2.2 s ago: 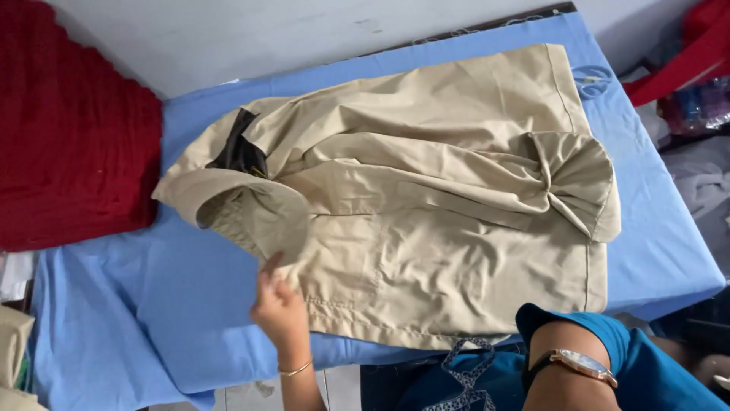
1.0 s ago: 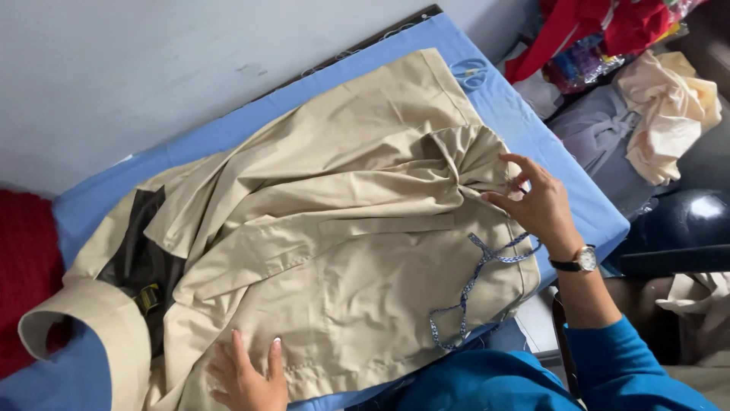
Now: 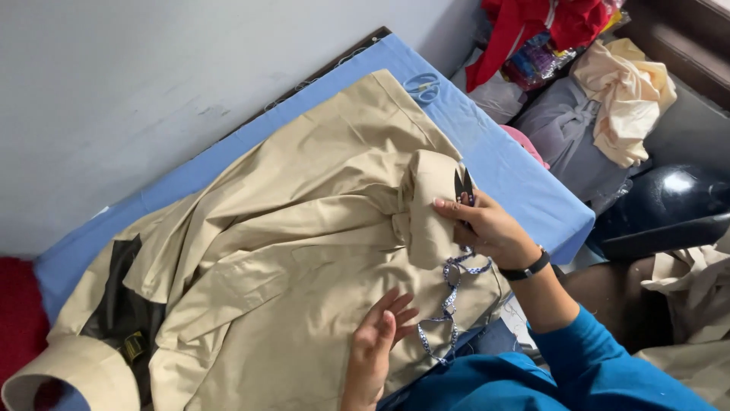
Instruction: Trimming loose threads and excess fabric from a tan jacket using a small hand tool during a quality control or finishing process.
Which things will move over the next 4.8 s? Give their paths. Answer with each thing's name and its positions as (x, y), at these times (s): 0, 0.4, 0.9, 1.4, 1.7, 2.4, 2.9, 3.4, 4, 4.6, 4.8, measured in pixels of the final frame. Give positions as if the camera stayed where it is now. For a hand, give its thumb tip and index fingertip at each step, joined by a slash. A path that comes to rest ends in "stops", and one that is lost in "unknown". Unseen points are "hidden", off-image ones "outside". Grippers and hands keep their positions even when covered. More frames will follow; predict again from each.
tan jacket: (291, 245) (288, 269) (301, 263) (297, 268) (299, 263) (302, 268) (296, 274) (286, 283) (276, 293) stops
black thread snips with patterned cord: (464, 194) (416, 294) (341, 366) (321, 387) (331, 366) (327, 369) (297, 365) (283, 399) outside stops
left hand: (387, 315)/(395, 290) (292, 333)/(317, 297) (250, 396)/(245, 377) (283, 378)/(268, 376) (270, 386)/(270, 379) (260, 395)/(255, 393) outside/(251, 399) outside outside outside outside
right hand: (435, 205)/(472, 230) (384, 309)/(401, 329) (331, 393)/(314, 372) outside/(296, 379) (318, 393)/(313, 357) (311, 389)/(310, 368) (274, 384)/(274, 377) outside/(271, 398) outside outside outside/(294, 406)

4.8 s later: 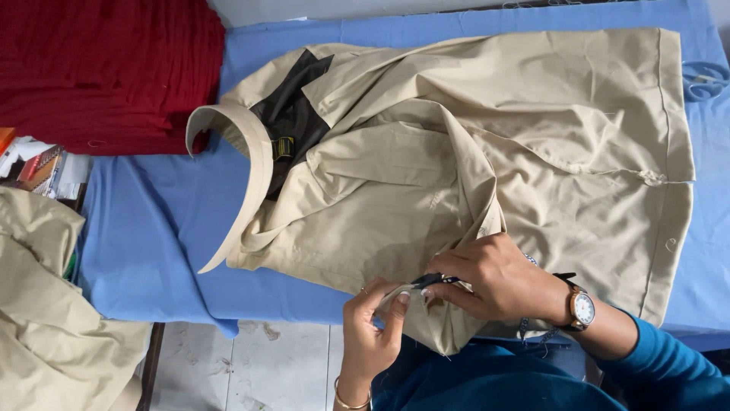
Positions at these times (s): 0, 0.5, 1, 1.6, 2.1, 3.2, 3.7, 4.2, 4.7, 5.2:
black thread snips with patterned cord: (432, 280) (430, 282) (429, 285) (431, 283) (427, 281) (450, 280) (457, 260) (458, 259) (453, 253) (447, 257)
left hand: (406, 294)/(413, 295) (407, 296)/(413, 297) (408, 296)/(413, 298) (410, 296)/(408, 290) (403, 294)/(412, 289) (409, 293)/(409, 291) (326, 302)/(321, 282) (359, 281)/(369, 284) (433, 289)/(409, 253) (417, 279)/(411, 267)
right hand: (429, 291)/(434, 276) (428, 290)/(437, 277) (430, 288)/(440, 279) (430, 289)/(439, 279) (427, 288)/(439, 276) (428, 301)/(421, 293) (432, 269)/(448, 282) (434, 265)/(447, 278) (433, 260)/(444, 273) (426, 260)/(438, 274)

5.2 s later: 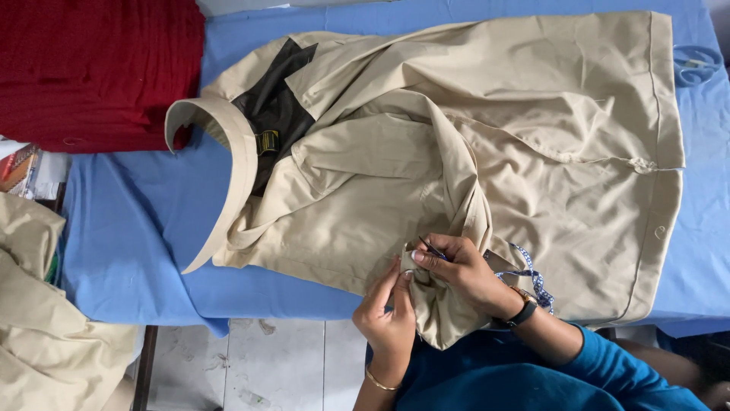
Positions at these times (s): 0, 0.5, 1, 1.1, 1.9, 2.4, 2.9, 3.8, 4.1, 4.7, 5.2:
black thread snips with patterned cord: (436, 251) (443, 247) (451, 267) (445, 275) (438, 285) (438, 288) (475, 252) (456, 259) (477, 247) (463, 277) (488, 287)
left hand: (406, 274)/(400, 262) (388, 277)/(399, 278) (401, 283)/(405, 286) (405, 284)/(408, 286) (412, 288)/(417, 292) (411, 289)/(419, 292) (410, 290)/(415, 292) (377, 305)/(359, 274) (420, 264)/(413, 286) (432, 276)/(422, 282) (428, 273)/(406, 263)
right hand: (414, 255)/(427, 269) (422, 250)/(436, 264) (436, 277)/(439, 256) (437, 284)/(443, 264) (438, 291)/(454, 291) (439, 296)/(457, 295) (449, 274)/(451, 246) (447, 270)/(457, 282) (451, 247)/(455, 252) (467, 277)/(456, 267) (461, 294)/(463, 296)

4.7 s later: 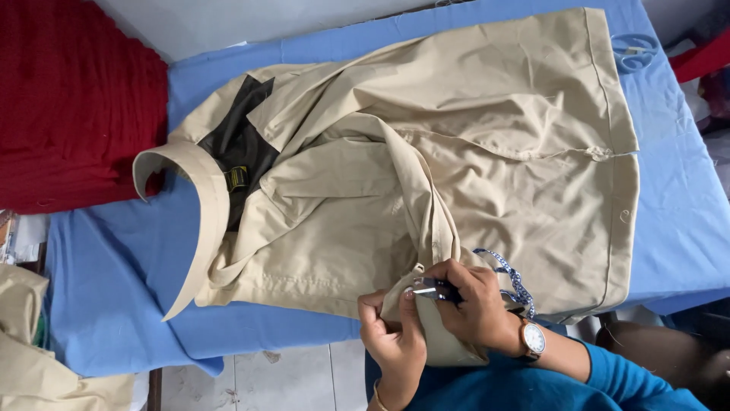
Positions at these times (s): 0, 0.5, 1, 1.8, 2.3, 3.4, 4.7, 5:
black thread snips with patterned cord: (438, 290) (459, 299) (454, 285) (451, 283) (445, 286) (458, 284) (460, 286) (457, 290)
left hand: (407, 293)/(399, 301) (404, 291)/(381, 283) (398, 289)/(385, 279) (406, 297)/(392, 288) (406, 293)/(394, 286) (430, 297)/(417, 286) (424, 299)/(423, 316) (421, 298)/(420, 313)
right hand: (442, 290)/(430, 281) (434, 309)/(437, 311) (445, 295)/(441, 284) (440, 292)/(436, 278) (437, 297)/(441, 278) (449, 299)/(445, 286) (443, 297)/(442, 301) (442, 301)/(438, 302)

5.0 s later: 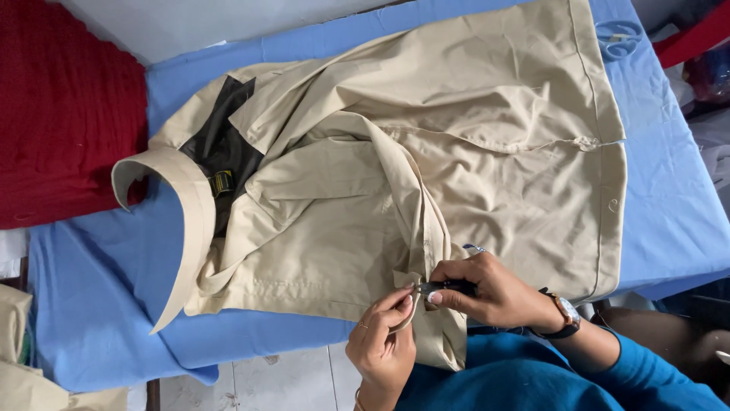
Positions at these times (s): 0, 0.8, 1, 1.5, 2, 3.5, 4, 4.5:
black thread snips with patterned cord: (447, 287) (440, 259) (445, 265) (520, 223) (452, 280) (405, 296) (417, 280) (390, 333)
left hand: (410, 297)/(410, 312) (381, 284)/(394, 282) (381, 286)/(392, 279) (303, 264)/(320, 255) (299, 269)/(313, 255) (368, 326)/(362, 305) (379, 319)/(341, 324) (393, 308)/(391, 298)
right hand: (432, 300)/(429, 299) (414, 268)/(412, 269) (415, 277)/(412, 266) (486, 236)/(511, 259) (433, 294)/(435, 284) (378, 304)/(395, 300) (390, 288)/(422, 293) (415, 309)/(397, 313)

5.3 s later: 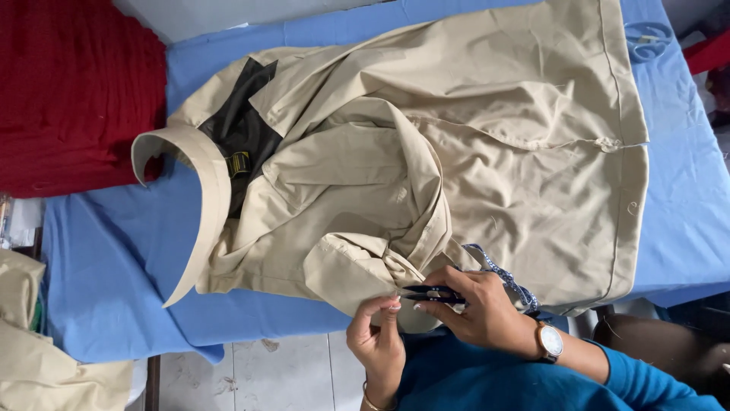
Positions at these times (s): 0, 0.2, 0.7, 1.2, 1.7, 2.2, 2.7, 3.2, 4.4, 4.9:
black thread snips with patterned cord: (432, 293) (433, 296) (435, 298) (434, 296) (434, 296) (477, 285) (438, 289) stops
left hand: (389, 300)/(395, 302) (392, 302)/(398, 306) (394, 304)/(402, 309) (401, 305)/(406, 309) (402, 306)/(408, 311) (331, 308)/(332, 314) (329, 336)/(338, 355) (373, 325)/(366, 300) (392, 315)/(375, 296) (393, 313)/(375, 294)
right hand: (420, 307)/(426, 286) (420, 309)/(427, 288) (423, 305)/(431, 295) (424, 304)/(431, 293) (425, 305)/(431, 293) (460, 261)/(451, 263) (416, 299)/(446, 322) (419, 300)/(407, 297) (432, 301)/(432, 292) (433, 302)/(431, 290)

